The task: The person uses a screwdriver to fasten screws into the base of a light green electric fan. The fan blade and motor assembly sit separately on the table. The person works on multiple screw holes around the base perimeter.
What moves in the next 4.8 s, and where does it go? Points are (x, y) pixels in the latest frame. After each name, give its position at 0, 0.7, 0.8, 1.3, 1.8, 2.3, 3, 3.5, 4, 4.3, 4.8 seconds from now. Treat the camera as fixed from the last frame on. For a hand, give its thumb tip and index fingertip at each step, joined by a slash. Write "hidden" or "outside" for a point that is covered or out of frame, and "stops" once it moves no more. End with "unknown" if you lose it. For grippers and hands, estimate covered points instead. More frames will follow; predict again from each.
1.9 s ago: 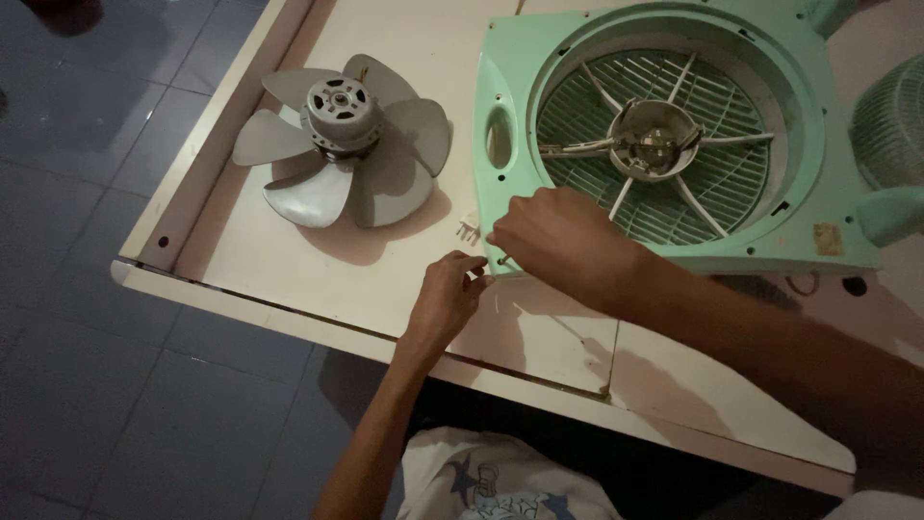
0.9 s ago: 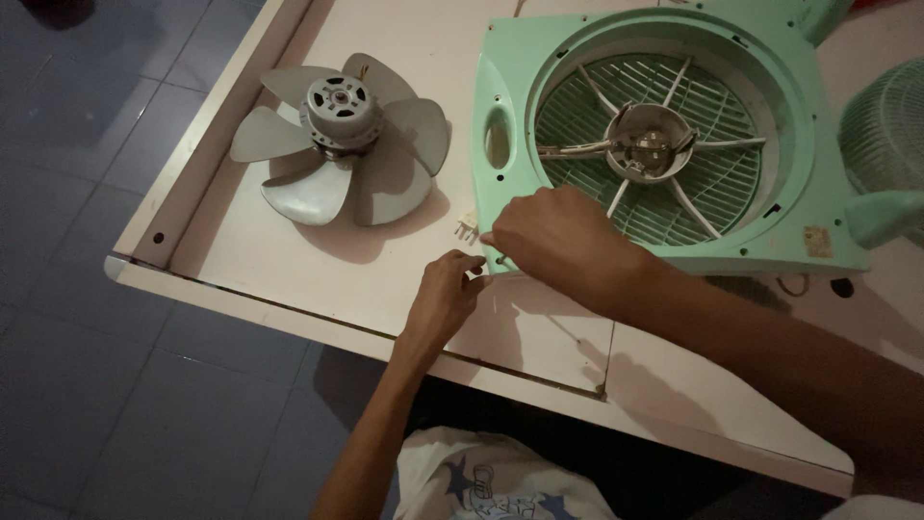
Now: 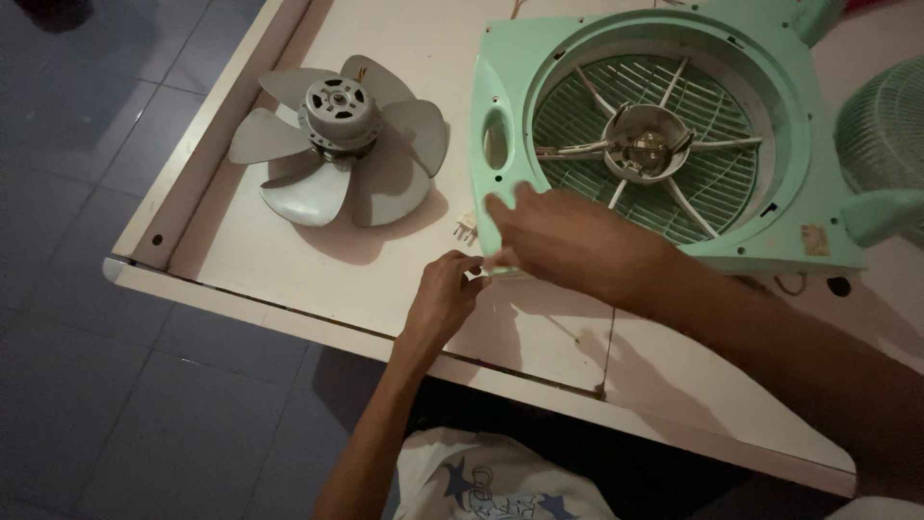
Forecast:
screwdriver with black and orange handle: hidden (506, 255) (505, 255) (505, 254) hidden hidden (541, 232) (532, 138) (507, 151) stops
left hand: (487, 279)/(484, 264) (488, 278)/(485, 260) (488, 277)/(485, 262) (487, 279)/(484, 264) (488, 280)/(487, 267) (488, 279)/(486, 263) (479, 224)/(473, 215) (492, 199)/(475, 215) stops
right hand: (499, 268)/(508, 218) (519, 246)/(460, 219) (501, 259)/(452, 213) (501, 261)/(470, 215) (489, 281)/(467, 238) (499, 265)/(501, 228) (537, 248)/(561, 226) (532, 141)/(555, 132) (497, 154)/(518, 138) (494, 152)/(523, 142) (497, 153)/(524, 143)

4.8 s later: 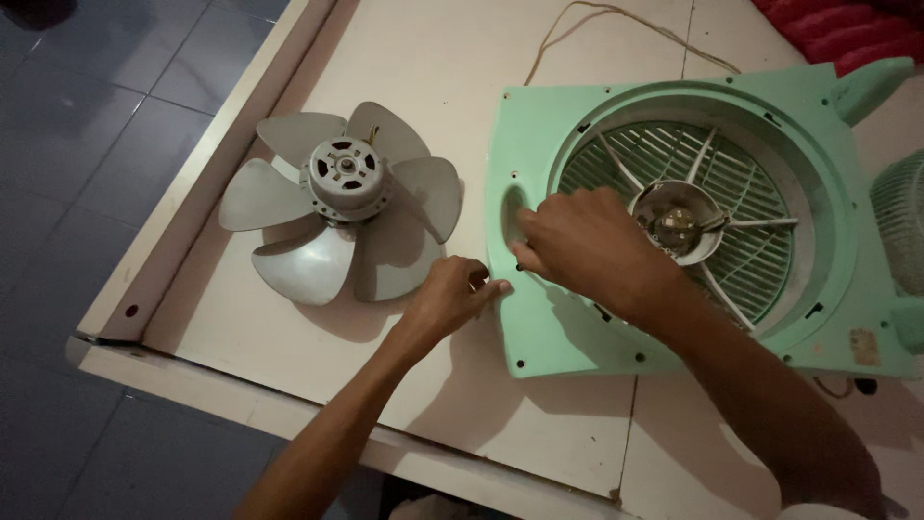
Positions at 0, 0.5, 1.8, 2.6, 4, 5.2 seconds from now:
right hand: (520, 249)/(550, 240) (516, 245)/(543, 239) (535, 254)/(523, 244) (507, 272)/(521, 231) (547, 266)/(536, 236) (545, 277)/(538, 266)

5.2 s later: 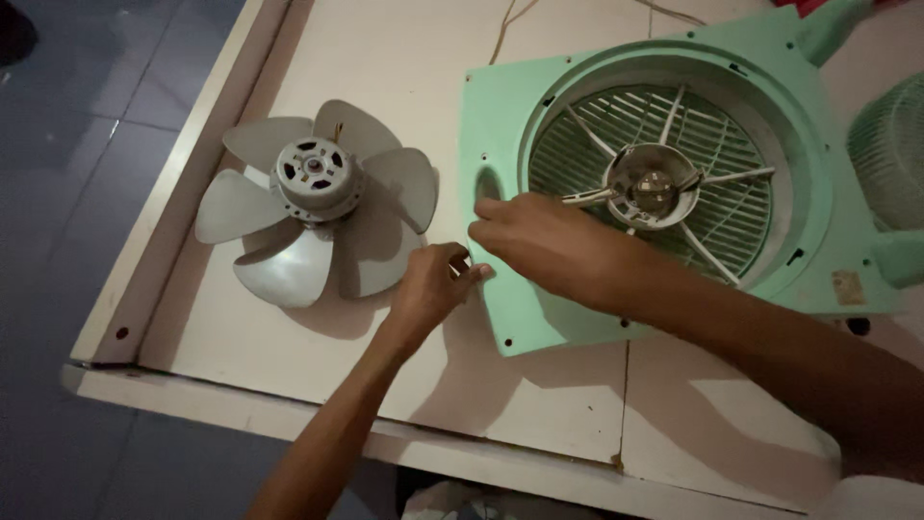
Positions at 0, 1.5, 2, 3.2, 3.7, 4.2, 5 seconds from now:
left hand: (491, 271)/(466, 271) (495, 259)/(493, 251) (493, 265)/(492, 259) (495, 268)/(490, 265) (494, 268)/(492, 267) (499, 268)/(492, 269) (493, 263)/(490, 262)
right hand: (515, 252)/(507, 243) (525, 232)/(530, 233) (494, 245)/(510, 232) (466, 242)/(515, 230) (491, 256)/(521, 242) (500, 271)/(498, 233) (506, 247)/(514, 240)

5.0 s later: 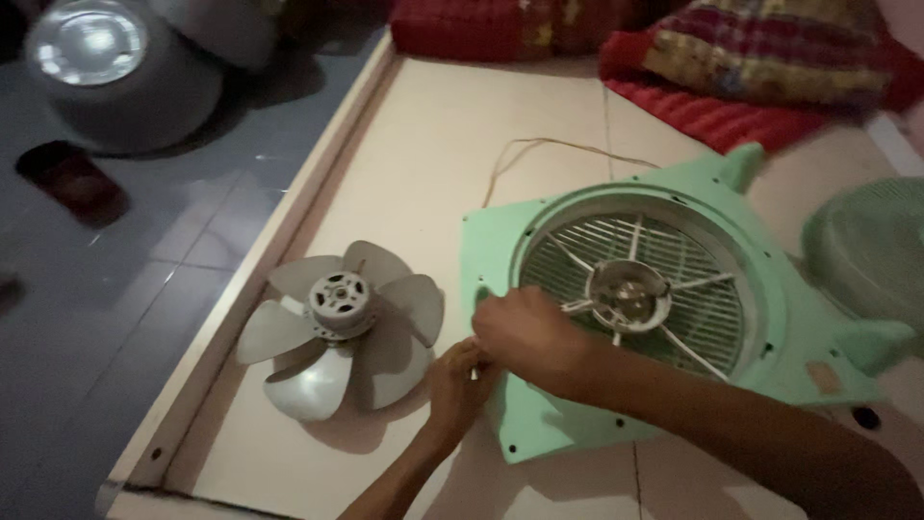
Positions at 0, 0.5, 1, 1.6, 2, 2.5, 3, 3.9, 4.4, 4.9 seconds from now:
screwdriver with black and orange handle: hidden hidden hidden hidden hidden hidden (506, 300) (492, 239) (483, 248) (488, 248)
left hand: (498, 361)/(496, 359) (498, 360)/(490, 359) (488, 370)/(466, 373) (489, 369)/(477, 383) (489, 368)/(474, 383) (487, 368)/(478, 381) (488, 366)/(470, 372) (502, 365)/(490, 334) (507, 369)/(493, 338) (502, 371)/(478, 316)
right hand: (505, 344)/(512, 337) (503, 342)/(511, 326) (511, 344)/(495, 328) (500, 361)/(497, 334) (500, 352)/(489, 341) (509, 358)/(503, 340) (502, 312)/(499, 273) (480, 237)/(497, 221) (467, 251)/(478, 237) (472, 251)/(487, 237)

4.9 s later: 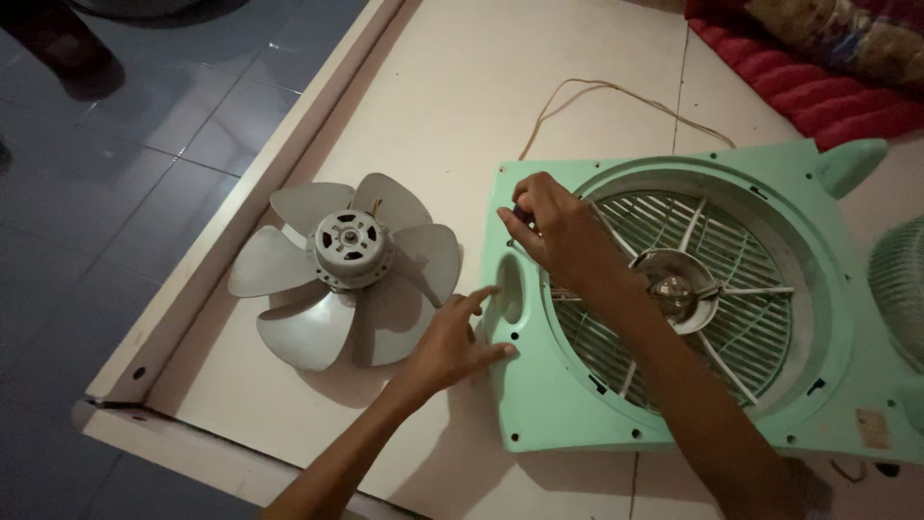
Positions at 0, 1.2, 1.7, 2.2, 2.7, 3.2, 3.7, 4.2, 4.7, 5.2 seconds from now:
light green fan housing: (687, 289) (673, 266) (666, 265) (666, 265) (666, 265) (666, 265) (672, 269) (680, 272) (676, 282) (676, 282)
screwdriver with black and orange handle: (524, 217) (544, 240) (554, 254) (554, 262) (556, 277) (523, 279) (520, 289) (517, 298) (514, 307) (520, 306)
left hand: (513, 353)/(496, 286) (511, 302)/(477, 294) (509, 323)/(474, 310) (514, 336)/(476, 326) (515, 346)/(479, 334) (519, 339)/(480, 325) (519, 333)/(479, 320) (518, 334)/(477, 322) (513, 329)/(481, 312) (513, 317)/(508, 303)
right hand: (505, 217)/(525, 202) (543, 234)/(556, 218) (556, 254)/(570, 232) (552, 271)/(568, 241) (552, 289)/(565, 262) (521, 296)/(535, 277) (515, 312)/(521, 302) (526, 303)/(529, 299) (528, 319)/(538, 302) (504, 298)/(553, 293)

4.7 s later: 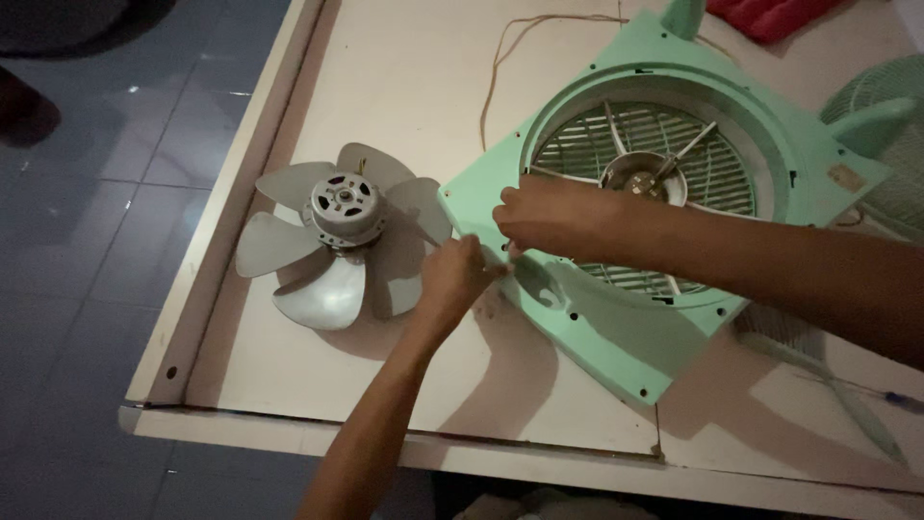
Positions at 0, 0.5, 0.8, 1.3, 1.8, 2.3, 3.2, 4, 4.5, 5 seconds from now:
screwdriver with black and orange handle: (510, 244) (515, 241) (511, 241) (511, 236) (510, 236) (509, 237) hidden hidden hidden (521, 224)
left hand: (511, 273)/(478, 264) (510, 260)/(502, 249) (491, 260)/(470, 265) (491, 261)/(480, 270) (493, 261)/(479, 274) (492, 259)/(479, 272) (485, 265)/(480, 271) (489, 263)/(473, 273) (489, 261)/(474, 276) (493, 264)/(483, 274)
right hand: (525, 252)/(531, 235) (499, 236)/(543, 224) (508, 246)/(541, 234) (513, 243)/(514, 215) (504, 233)/(497, 221) (495, 232)/(520, 219) (520, 239)/(521, 231) (515, 232)/(507, 217) (486, 220)/(528, 207) (503, 242)/(522, 207)

